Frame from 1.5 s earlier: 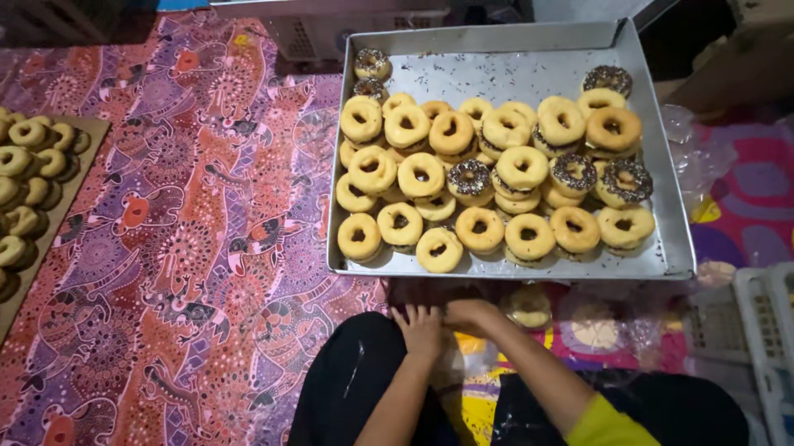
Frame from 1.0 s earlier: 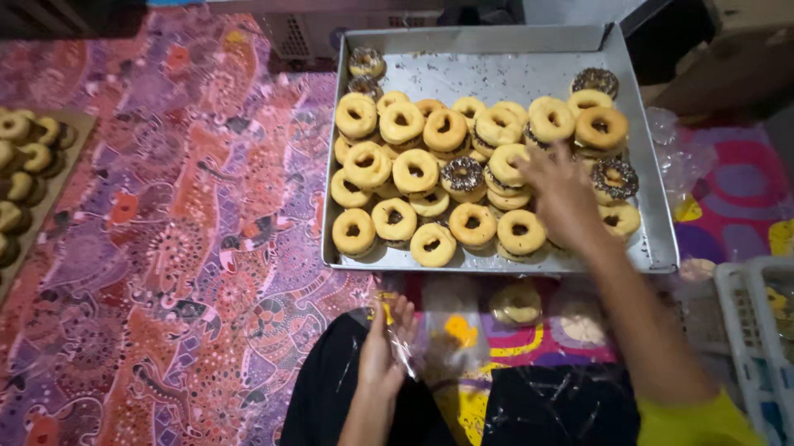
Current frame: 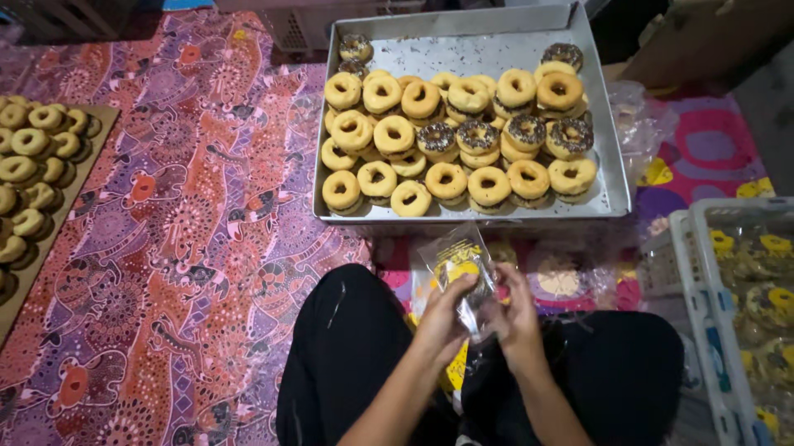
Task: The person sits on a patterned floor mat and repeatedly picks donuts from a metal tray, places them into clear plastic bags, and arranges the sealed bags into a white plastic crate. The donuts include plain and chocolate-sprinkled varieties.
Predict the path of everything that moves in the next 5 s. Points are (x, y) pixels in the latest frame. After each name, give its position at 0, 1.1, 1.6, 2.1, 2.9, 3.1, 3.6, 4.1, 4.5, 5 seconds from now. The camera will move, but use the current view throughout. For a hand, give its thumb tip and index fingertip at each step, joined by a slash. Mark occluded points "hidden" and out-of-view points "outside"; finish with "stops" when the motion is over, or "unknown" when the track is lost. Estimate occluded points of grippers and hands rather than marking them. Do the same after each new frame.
donut in sealed clear bag: (491, 259) (491, 259) (491, 259) (494, 268) outside (764, 358) (772, 343) (772, 343) hidden hidden
chocolate-sprinkled donut: (478, 304) (455, 403) (362, 340) (492, 267) (790, 350) (774, 363) outside outside hidden hidden
clear bag with yellow label: (465, 282) (451, 402) (359, 337) (493, 265) outside (780, 362) outside outside hidden hidden
left hand: (467, 274)/(468, 261) (433, 341)/(457, 323) (342, 352)/(339, 347) (479, 262)/(464, 259) (553, 338)/(599, 385) (516, 349)/(544, 368) (476, 343)/(499, 353) (449, 326)/(465, 331) (426, 282)/(411, 264) (431, 290)/(423, 266)
right hand: (486, 308)/(500, 270) (449, 380)/(449, 359) (396, 329)/(397, 333) (499, 263)/(512, 268) outside (778, 351)/(768, 337) outside outside (596, 293)/(599, 278) (425, 280)/(431, 279)

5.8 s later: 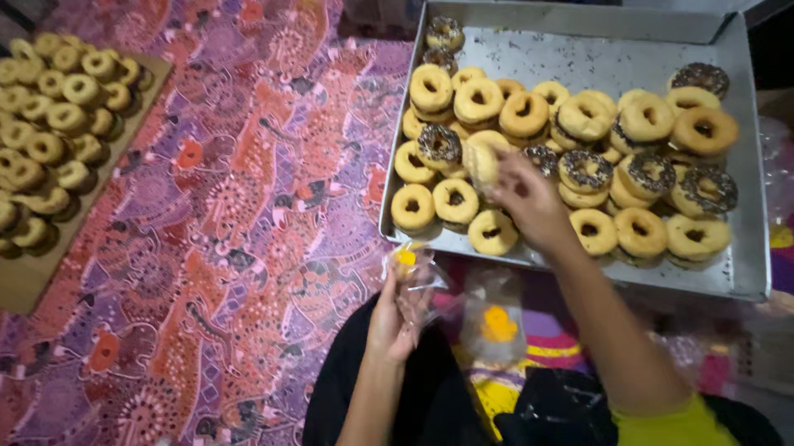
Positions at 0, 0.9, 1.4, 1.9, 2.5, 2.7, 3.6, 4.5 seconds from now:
chocolate-sprinkled donut: (486, 161) (509, 381) (446, 391) (510, 403) outside outside (555, 317) (552, 320)
clear bag with yellow label: (414, 282) (498, 361) (440, 380) (513, 406) outside outside (556, 318) (552, 320)
left hand: (388, 274)/(408, 260) (483, 343)/(487, 326) (446, 380)/(450, 358) (512, 406)/(480, 352) outside (496, 440)/(525, 431) (533, 379)/(526, 372) (446, 367)/(466, 359)
right hand: (488, 194)/(491, 183) (507, 422)/(521, 377) (511, 368)/(533, 323) (534, 387)/(527, 373) outside/(562, 411) outside (558, 318)/(584, 316) (473, 382)/(500, 331)

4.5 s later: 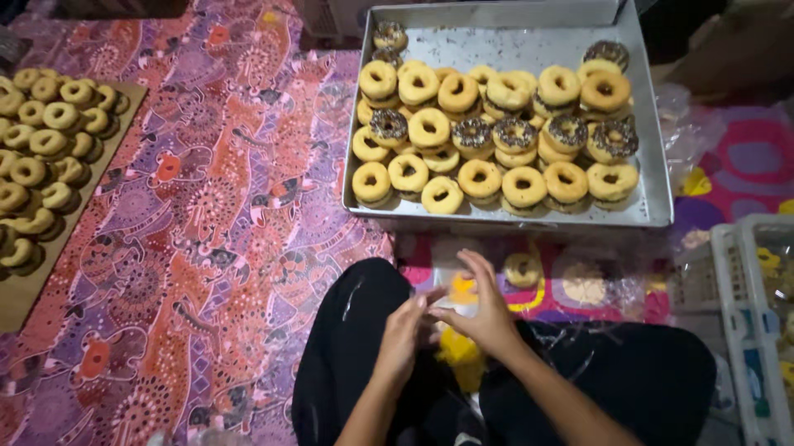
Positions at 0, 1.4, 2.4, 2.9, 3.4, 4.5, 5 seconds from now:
chocolate-sprinkled donut: (429, 128) (430, 112) (483, 285) (508, 313) (497, 409) (514, 267) (529, 260)
clear bag with yellow label: hidden (360, 229) (475, 263) (509, 311) (506, 404) (514, 267) (529, 260)
left hand: (422, 303)/(439, 297) (341, 220)/(365, 206) (490, 271)/(482, 244) (477, 292)/(483, 279) (496, 380)/(510, 370) (446, 311)/(438, 286) (448, 292)/(439, 265)
right hand: (444, 310)/(464, 263) (436, 131)/(441, 118) (514, 287)/(507, 264) (523, 286)/(514, 276) (567, 320)/(589, 257) (524, 273)/(529, 264) (449, 272)/(450, 264)

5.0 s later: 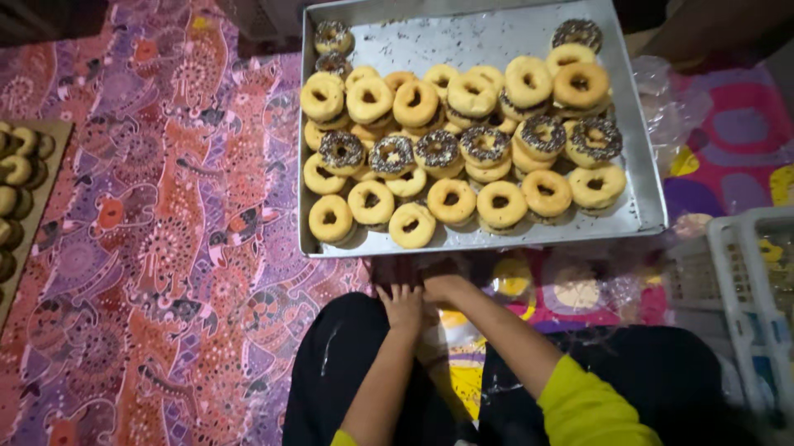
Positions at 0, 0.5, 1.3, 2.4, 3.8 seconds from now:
chocolate-sprinkled donut: (595, 139) (595, 139) (486, 302) hidden (504, 285)
clear bag with yellow label: hidden (409, 295) (481, 307) hidden (506, 289)
left hand: (430, 311)/(417, 284) (400, 287)/(421, 278) (476, 310)/(481, 298) outside/(491, 433) (512, 280)/(482, 279)
right hand: (428, 292)/(428, 282) (568, 204)/(622, 155) (503, 348)/(560, 304) (513, 424)/(491, 396) (522, 292)/(520, 278)

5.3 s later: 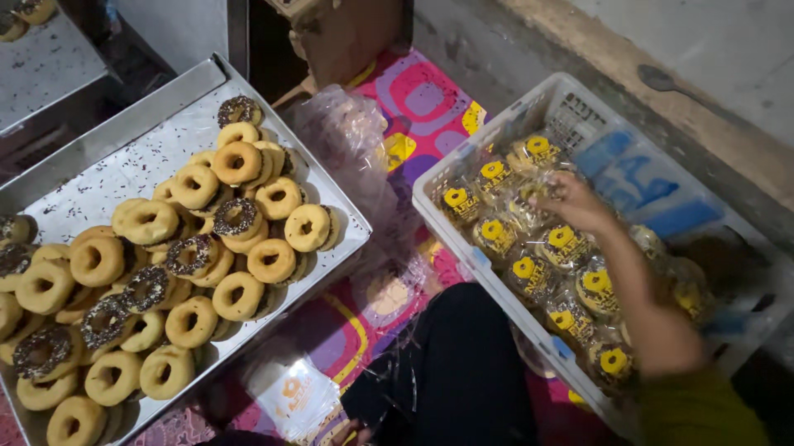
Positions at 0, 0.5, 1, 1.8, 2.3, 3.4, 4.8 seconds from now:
chocolate-sprinkled donut: (541, 198) (504, 178) hidden hidden hidden hidden hidden
chocolate-sprinkled donut: (236, 217) (236, 217) (236, 217) (246, 226) (258, 441) outside (306, 371)
clear bag with yellow label: (541, 198) (504, 178) hidden hidden hidden hidden hidden
clear bag with yellow label: hidden hidden hidden (212, 441) (260, 424) outside (306, 371)
right hand: (530, 198)/(541, 182) (495, 200)/(499, 177) (269, 409)/(262, 396) (229, 260)/(223, 189) outside/(273, 391) outside (298, 384)/(297, 372)

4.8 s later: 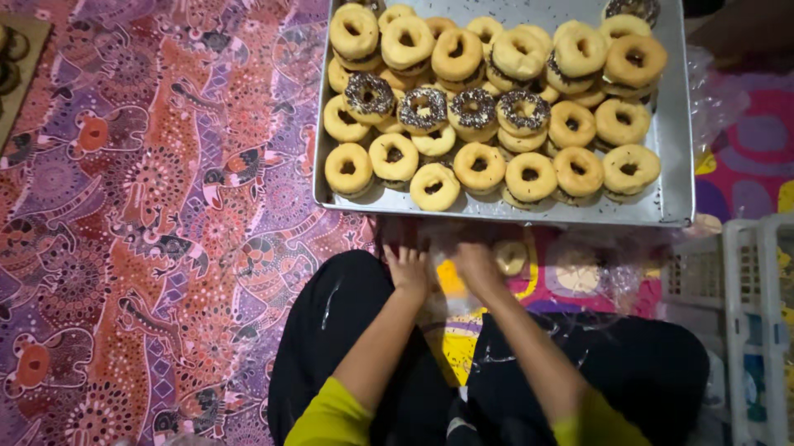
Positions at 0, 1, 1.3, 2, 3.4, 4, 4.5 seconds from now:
chocolate-sprinkled donut: (522, 110) (530, 114) (469, 283) (511, 347) (441, 312) (519, 258) hidden
clear bag with yellow label: hidden (407, 248) (458, 271) (510, 338) (441, 312) (519, 258) hidden
left hand: (433, 285)/(425, 248) (377, 233)/(408, 216) (408, 253)/(450, 235) (485, 317)/(497, 304) (409, 362)/(396, 322) (427, 274)/(427, 254) (341, 248)/(362, 233)
right hand: (461, 258)/(465, 249) (508, 142)/(578, 73) (489, 330)/(580, 270) (547, 323)/(543, 302) (464, 310)/(467, 292) (426, 257)/(427, 247) (454, 209)/(464, 184)

